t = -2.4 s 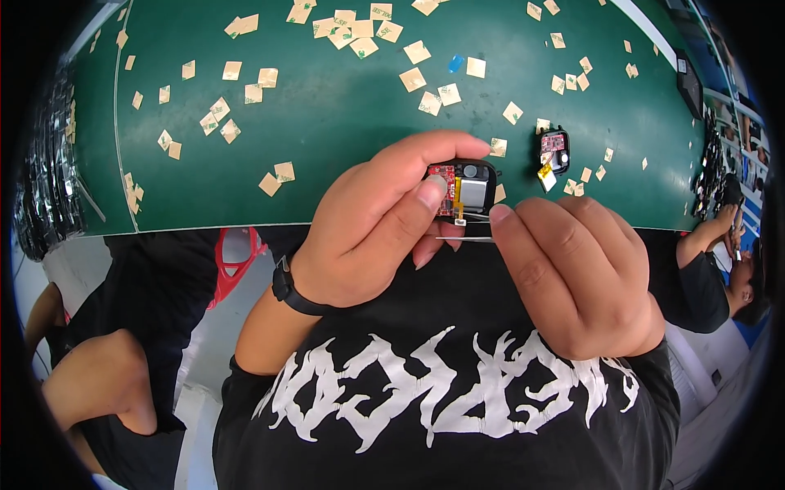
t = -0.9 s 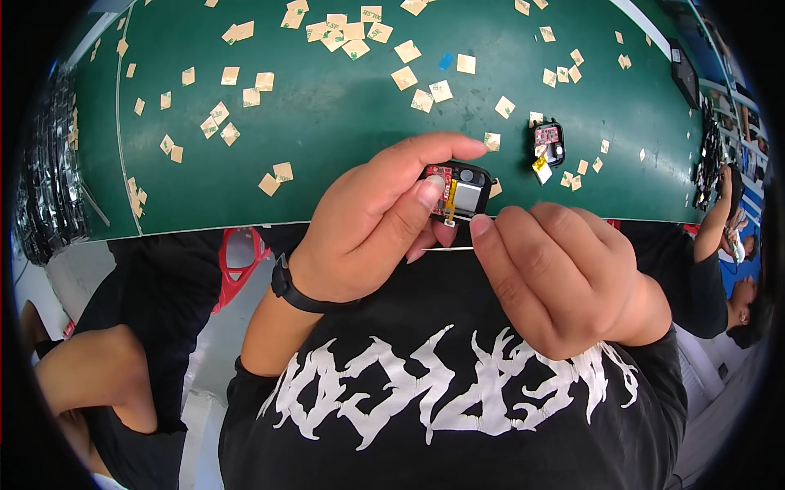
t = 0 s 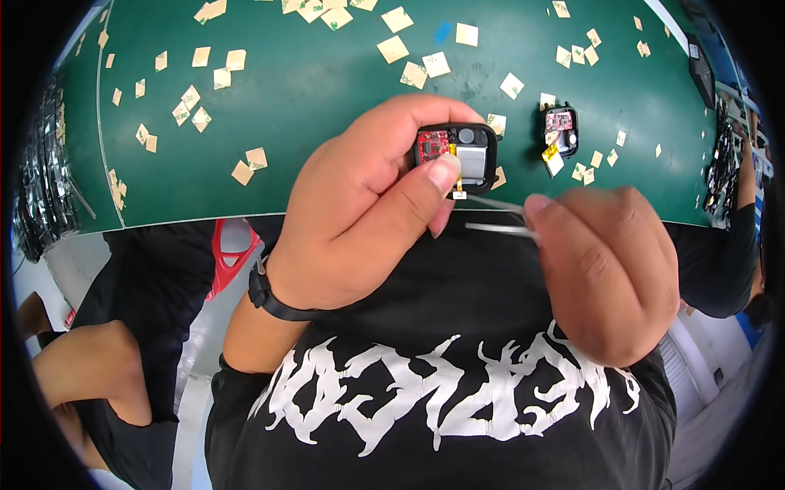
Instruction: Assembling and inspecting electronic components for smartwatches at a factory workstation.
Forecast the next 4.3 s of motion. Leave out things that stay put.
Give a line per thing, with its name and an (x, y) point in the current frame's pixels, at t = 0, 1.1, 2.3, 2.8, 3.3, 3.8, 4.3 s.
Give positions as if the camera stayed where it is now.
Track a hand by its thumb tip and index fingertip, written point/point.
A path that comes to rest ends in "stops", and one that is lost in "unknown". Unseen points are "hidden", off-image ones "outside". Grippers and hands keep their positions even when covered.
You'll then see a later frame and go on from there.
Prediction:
black smartwatch case with red circuit board: (456, 158) (456, 166) (459, 167) (453, 178) (455, 188) (464, 180) (466, 180)
metal tweezers: (513, 218) (507, 178) (487, 216) (479, 227) (479, 231) (504, 235) (497, 225)
left hand: (444, 164)/(461, 119) (453, 185)/(466, 127) (420, 208)/(459, 121) (414, 208)/(456, 127) (416, 216)/(461, 142) (448, 192)/(472, 143) (428, 203)/(470, 133)
right hand: (552, 225)/(554, 197) (517, 185)/(518, 167) (527, 208)/(525, 192) (512, 229)/(510, 200) (519, 243)/(517, 208) (538, 245)/(543, 210) (527, 228)/(534, 196)

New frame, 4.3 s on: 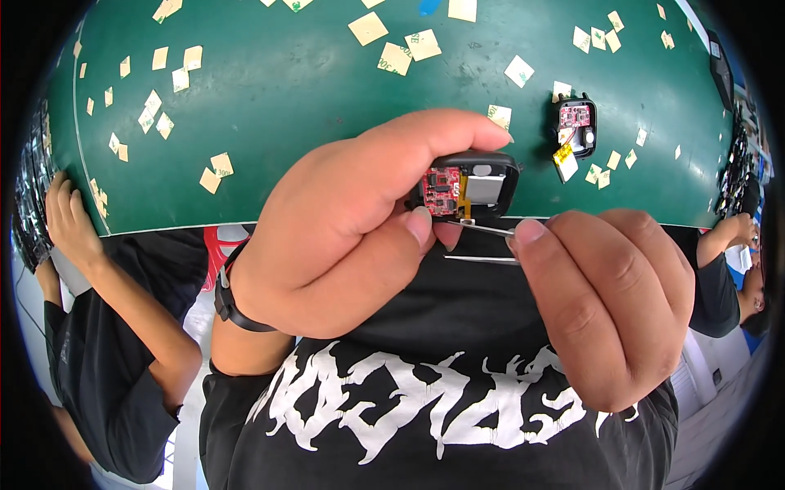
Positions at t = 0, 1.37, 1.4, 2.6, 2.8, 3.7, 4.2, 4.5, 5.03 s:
black smartwatch case with red circuit board: (466, 187) (479, 164) (480, 164) (478, 160) (480, 163) (480, 165) (487, 168) (480, 185) (464, 382)
metal tweezers: (500, 245) (496, 217) (497, 216) (499, 220) (503, 223) (490, 216) (487, 216) (579, 269) (518, 362)
left hand: (417, 216)/(474, 128) (417, 190)/(487, 129) (418, 190)/(488, 129) (420, 195)/(485, 129) (423, 200)/(486, 132) (406, 198)/(486, 136) (400, 201)/(484, 137) (429, 207)/(475, 147) (406, 329)/(447, 210)
right hand: (536, 248)/(549, 216) (533, 234)/(542, 196) (535, 236)/(543, 196) (537, 240)/(537, 199) (540, 242)/(541, 201) (539, 232)/(537, 204) (543, 245)/(538, 212) (591, 263)/(616, 240) (534, 347)/(566, 348)

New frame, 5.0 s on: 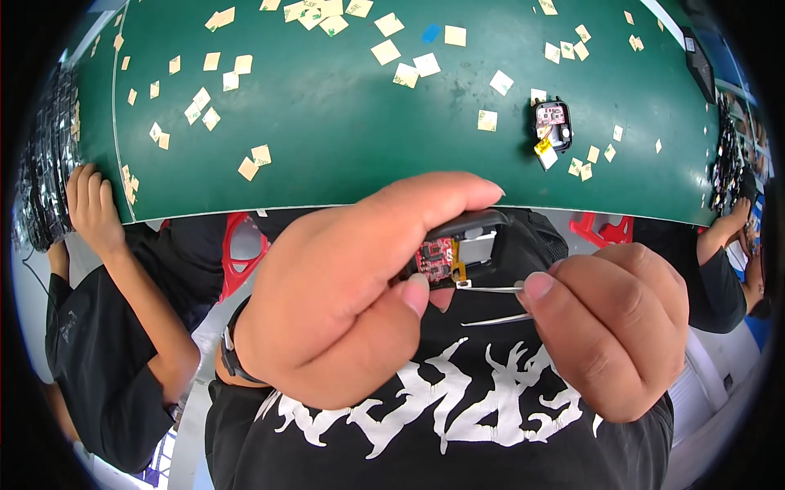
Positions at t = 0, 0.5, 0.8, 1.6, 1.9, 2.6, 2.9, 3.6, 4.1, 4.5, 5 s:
black smartwatch case with red circuit board: (459, 249) (470, 293) (471, 293) (285, 157) (116, 139) (75, 150) (75, 150) hidden hidden hidden hidden
black smartwatch case with red circuit board: (552, 125) (552, 125) (552, 125) (552, 125) (558, 134) (481, 161) (453, 133) (435, 126) (426, 122) stops
metal tweezers: (513, 304) (494, 318) (489, 315) (622, 184) (555, 142) (486, 201) (523, 140) (472, 155) (517, 118) (534, 160) (521, 135)
left hand: (416, 268)/(445, 187) (412, 301)/(474, 197) (400, 291)/(472, 193) (283, 173)/(280, 128) (117, 144)/(122, 147) (445, 172)/(465, 119) (440, 153)/(450, 104) (421, 139)/(434, 103) (424, 138)/(423, 115) (430, 143)/(427, 121) (422, 152)/(428, 129)
right hand: (528, 299)/(549, 276) (516, 334)/(529, 293) (520, 323)/(523, 301) (582, 185)/(614, 149) (529, 145)/(564, 112) (477, 204)/(478, 124) (524, 166)/(525, 144) (480, 171)/(486, 159) (470, 146)/(473, 148) (464, 147)/(463, 141) (452, 126)/(471, 126)

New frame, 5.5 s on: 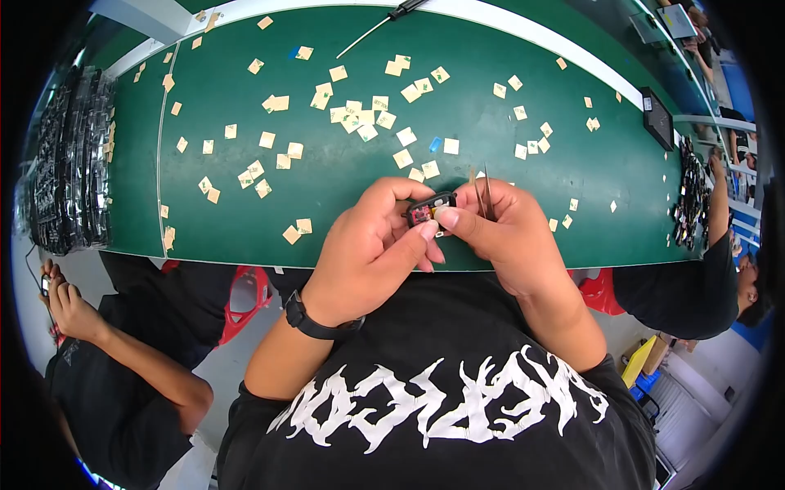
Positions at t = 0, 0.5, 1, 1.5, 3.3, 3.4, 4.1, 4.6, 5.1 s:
black smartwatch case with red circuit board: (432, 211) (439, 221) (356, 172) (144, 204) (143, 205) (143, 205) (143, 205) hidden hidden
black smartwatch case with red circuit board: hidden hidden hidden hidden (411, 213) (406, 209) (396, 186) (389, 191) (383, 199)
metal tweezers: (485, 200) hidden hidden hidden hidden hidden (435, 216) (429, 210) (445, 209)
tan square adhesive backing paper: hidden hidden hidden hidden hidden hidden (398, 187) (394, 192) (445, 165)
left hand: (428, 230)/(429, 202) (419, 227)/(431, 201) (303, 187)/(311, 160) (133, 214)/(131, 209) (421, 237)/(434, 196) (412, 226)/(422, 187) (383, 192)/(391, 159) (379, 191)/(388, 156) (385, 203)/(382, 175)
right hand: (442, 215)/(453, 220) (592, 199)/(585, 200) (674, 217)/(685, 224) (674, 217)/(677, 207) (487, 196)/(493, 204) (490, 199)/(498, 214) (436, 232)/(450, 227) (429, 221)/(446, 219) (422, 204)/(428, 165)

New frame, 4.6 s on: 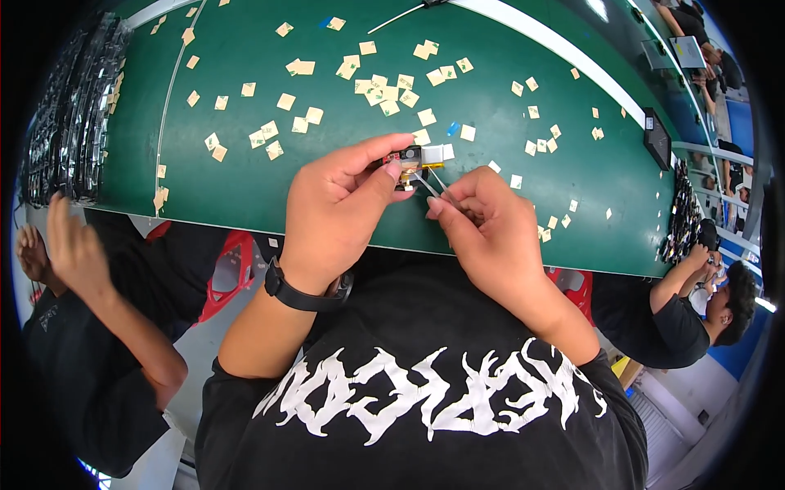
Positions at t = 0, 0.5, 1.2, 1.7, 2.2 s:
metal tweezers: (439, 192) (455, 193) (479, 194) (461, 202) (479, 173)
tan square adhesive backing paper: (408, 170) (462, 149) (469, 164) (450, 184) (474, 147)
left hand: (395, 166)/(406, 134) (399, 179)/(399, 151) (403, 188)/(410, 166) (397, 190)/(411, 163) (395, 187)/(406, 163)
right hand: (438, 203)/(455, 204) (436, 184)/(444, 148) (431, 193)/(445, 190) (418, 200)/(433, 192) (424, 184)/(428, 184)

